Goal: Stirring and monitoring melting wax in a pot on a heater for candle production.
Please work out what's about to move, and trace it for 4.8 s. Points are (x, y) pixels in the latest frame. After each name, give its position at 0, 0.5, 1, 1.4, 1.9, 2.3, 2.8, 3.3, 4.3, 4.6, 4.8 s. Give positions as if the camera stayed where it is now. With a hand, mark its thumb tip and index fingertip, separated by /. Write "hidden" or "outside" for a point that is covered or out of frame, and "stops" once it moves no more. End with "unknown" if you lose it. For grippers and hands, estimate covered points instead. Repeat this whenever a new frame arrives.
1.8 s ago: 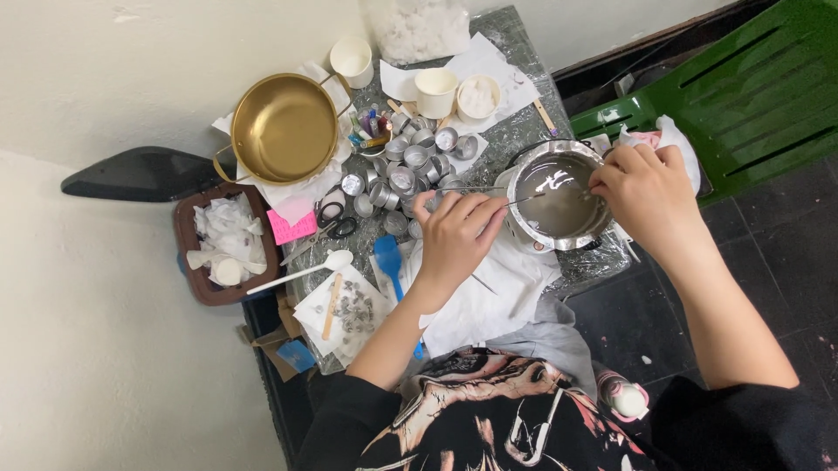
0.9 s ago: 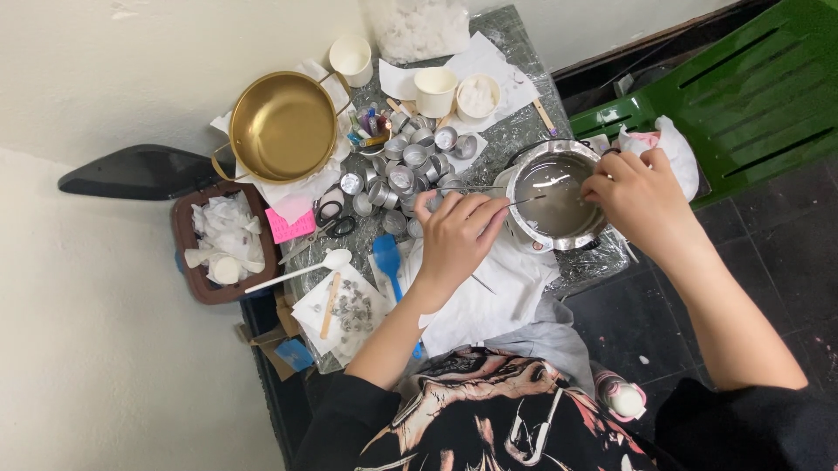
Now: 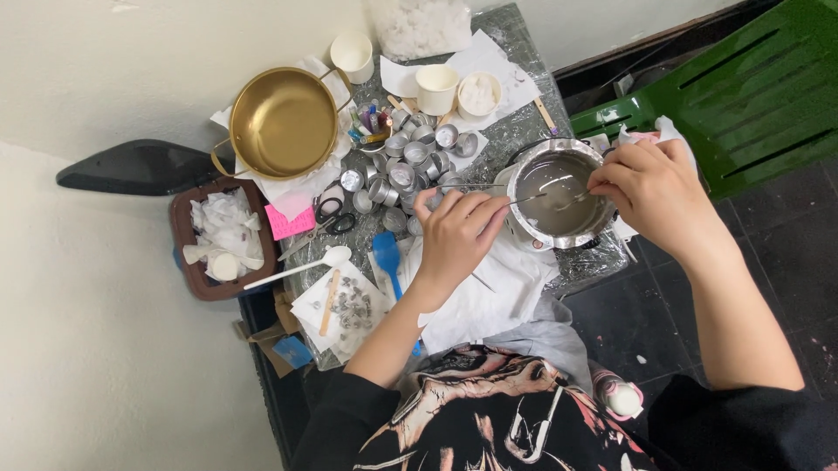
metal tweezers: (588, 194) (596, 182) (585, 184) (556, 192) (352, 279) (375, 268) (592, 257) (618, 239) (577, 192) (583, 184) (577, 189)
thin metal pick with pink end: (526, 199) (513, 201) (507, 208) (443, 223) (289, 296) (308, 285) (517, 197) (563, 187) hidden hidden hidden
left hand: (504, 211)/(504, 202) (488, 219)/(493, 206) (488, 228)/(488, 215) (424, 245)/(419, 238) (280, 321)/(274, 317) (301, 303)/(296, 298) (496, 211)/(497, 200) (548, 198)/(555, 185) (560, 210)/(564, 198) (557, 215)/(560, 203) (557, 217)/(560, 206)
right hand: (599, 193)/(597, 187) (604, 177)/(610, 175) (595, 183)/(600, 181) (566, 193)/(570, 193) (356, 273)/(351, 273) (384, 270)/(381, 263) (601, 263)/(606, 255) (623, 241)/(631, 234) (584, 191)/(590, 186) (590, 187)/(595, 177) (583, 190)/(588, 182)

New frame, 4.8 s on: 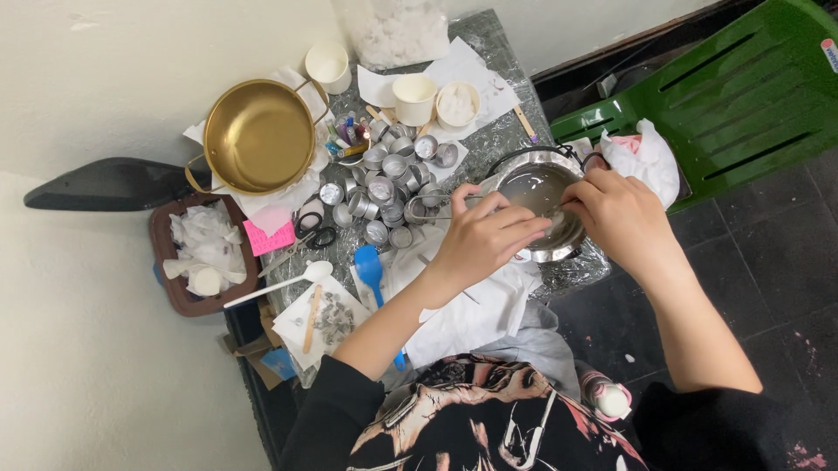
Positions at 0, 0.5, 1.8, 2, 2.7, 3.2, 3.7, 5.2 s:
metal tweezers: (562, 205) (561, 204) (578, 203) (576, 204) (582, 212) (566, 213) (563, 211) (569, 264)
thin metal pick with pink end: hidden hidden hidden hidden (528, 215) (532, 222) (526, 222) (498, 226)
left hand: (541, 236)/(544, 224) (540, 238)/(544, 226) (516, 225)/(526, 214) (523, 233)/(530, 223) (509, 227)/(517, 214) (513, 233)/(521, 220) (512, 234)/(518, 220) (476, 239)/(470, 233)
right hand: (567, 206)/(573, 198) (567, 204)/(570, 197) (583, 208)/(590, 197) (583, 210)/(589, 199) (590, 218)/(592, 207) (573, 210)/(575, 204) (569, 209)/(572, 202) (579, 270)/(581, 257)

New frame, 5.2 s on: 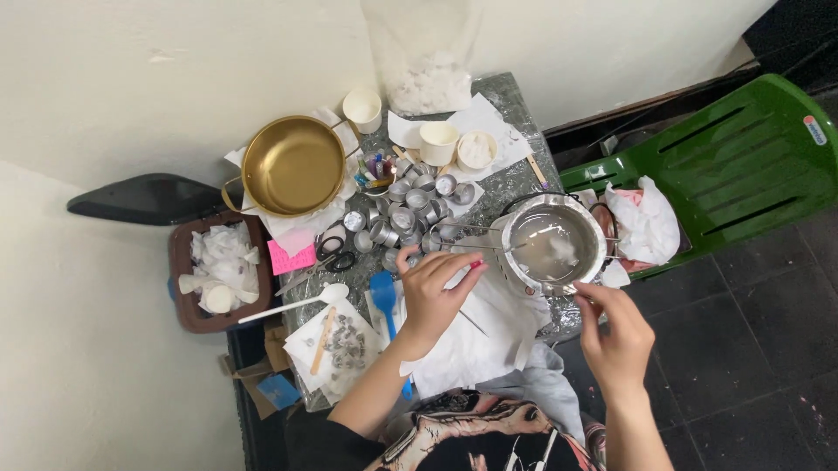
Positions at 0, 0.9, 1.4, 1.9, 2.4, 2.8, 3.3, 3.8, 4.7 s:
blue silicone spatula: (392, 327) (392, 327) (390, 319) (405, 311) (537, 307) (627, 252) (614, 253) (624, 248) (603, 251)
metal tweezers: (568, 290) (428, 310) (444, 321) stops
thin metal pick with pink end: (503, 253) (375, 334) (370, 329) (370, 325) (395, 333) hidden hidden hidden hidden
left hand: (483, 264)/(478, 258) (382, 338)/(371, 339) (378, 340)/(365, 340) (380, 335)/(368, 336) (425, 345)/(406, 329) (445, 308)/(422, 272) (456, 258)/(452, 229) (451, 260)/(447, 230) (451, 263)/(447, 235)
right hand: (577, 296)/(579, 284) (439, 323)/(440, 316) (396, 353)/(400, 325) (420, 340)/(417, 325) (600, 303)/(594, 300) (648, 254)/(660, 252) (649, 245)/(656, 244) (651, 247)/(663, 242) (650, 248)/(653, 248)

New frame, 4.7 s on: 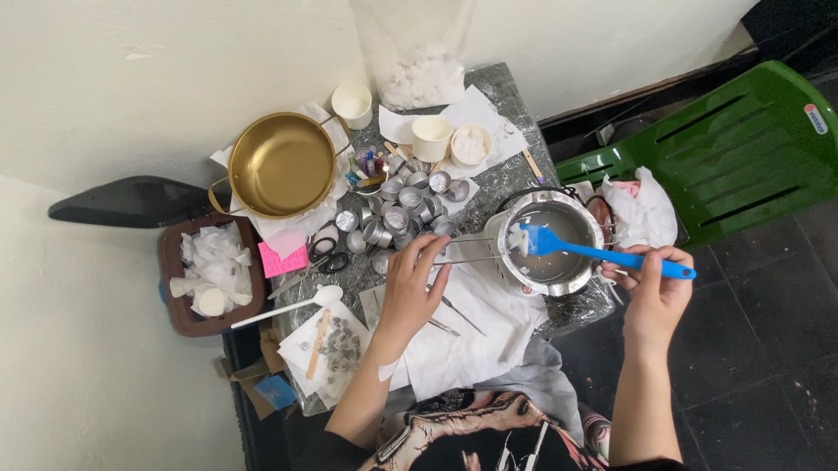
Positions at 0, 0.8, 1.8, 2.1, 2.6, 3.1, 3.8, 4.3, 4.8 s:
blue silicone spatula: (605, 255) (625, 257) (608, 261) (612, 257) (639, 258) stops
left hand: (449, 267)/(445, 239) (451, 268)/(448, 238) (452, 269)/(447, 238) (453, 269)/(449, 238) (454, 272)/(448, 240) (455, 280)/(443, 241) (421, 325)/(425, 305) (428, 328)/(431, 318) (432, 329)/(428, 311)
right hand: (654, 253)/(657, 252) (681, 259)/(688, 264) (662, 260)/(667, 259) (669, 261)/(670, 262) (703, 271)/(694, 272) stops

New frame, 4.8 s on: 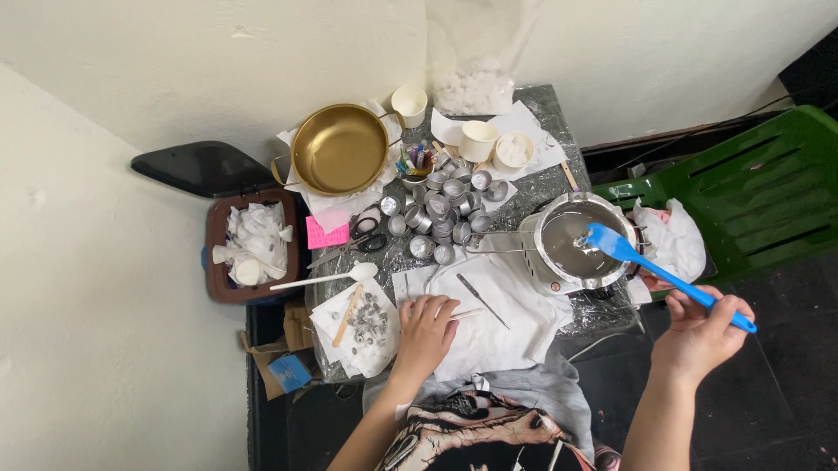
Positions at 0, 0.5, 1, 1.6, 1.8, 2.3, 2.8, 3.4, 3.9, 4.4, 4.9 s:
blue silicone spatula: (669, 277) (634, 295) (614, 303) (568, 294) (560, 294) (554, 298) (539, 302) (390, 342) (386, 349) (383, 345) (375, 349)
metal tweezers: (461, 315) (459, 315) (459, 315) (459, 315) (459, 315) (456, 311) (541, 321) (424, 276) (371, 294) (365, 283) (366, 282)
left hand: (457, 322)/(456, 304) (556, 330)/(561, 324) (620, 319)/(614, 320) (574, 305)/(561, 311) (563, 311)/(548, 313) (555, 317)/(535, 319) (537, 323)/(517, 325) (400, 363)/(388, 372) (392, 364)/(381, 376) (388, 360)/(377, 373) (382, 362)/(371, 377)
right hand: (734, 299)/(721, 300) (687, 328)/(681, 329) (625, 348)/(632, 355) (536, 347)/(561, 341) (503, 347)/(507, 322) (486, 328)/(499, 311) (551, 330)/(552, 319) (440, 272)/(445, 262) (389, 286)/(393, 278) (385, 273)/(392, 268) (384, 271)/(390, 265)

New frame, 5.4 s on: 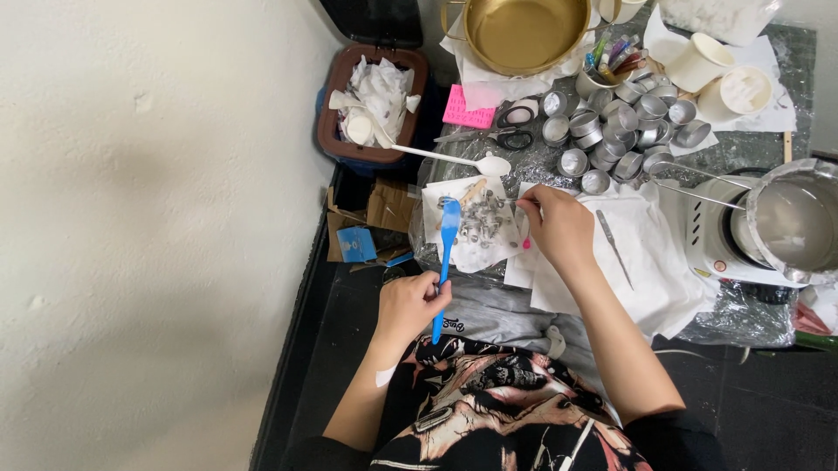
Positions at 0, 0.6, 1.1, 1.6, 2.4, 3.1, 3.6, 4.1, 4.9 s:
blue silicone spatula: (444, 270) (454, 269) (465, 270) (455, 266) (453, 264) (447, 263) (431, 256) (432, 256) (508, 263)
metal tweezers: (511, 200) (531, 198) (518, 206) (516, 197) (507, 209) (505, 213) (483, 248) (490, 250) (588, 268)
left hand: (449, 283)/(435, 293) (458, 283)/(443, 292) (466, 283)/(450, 295) (458, 281)/(444, 291) (456, 279)/(442, 288) (451, 278)/(436, 288) (437, 269)/(423, 278) (437, 270)/(424, 277) (507, 281)/(496, 284)
right hand: (520, 201)/(528, 201) (530, 203)/(538, 193) (519, 214)/(528, 203) (525, 199)/(533, 194) (506, 216)/(514, 208) (511, 214)/(518, 210) (490, 254)/(492, 242) (496, 256)/(498, 247) (586, 274)/(598, 263)

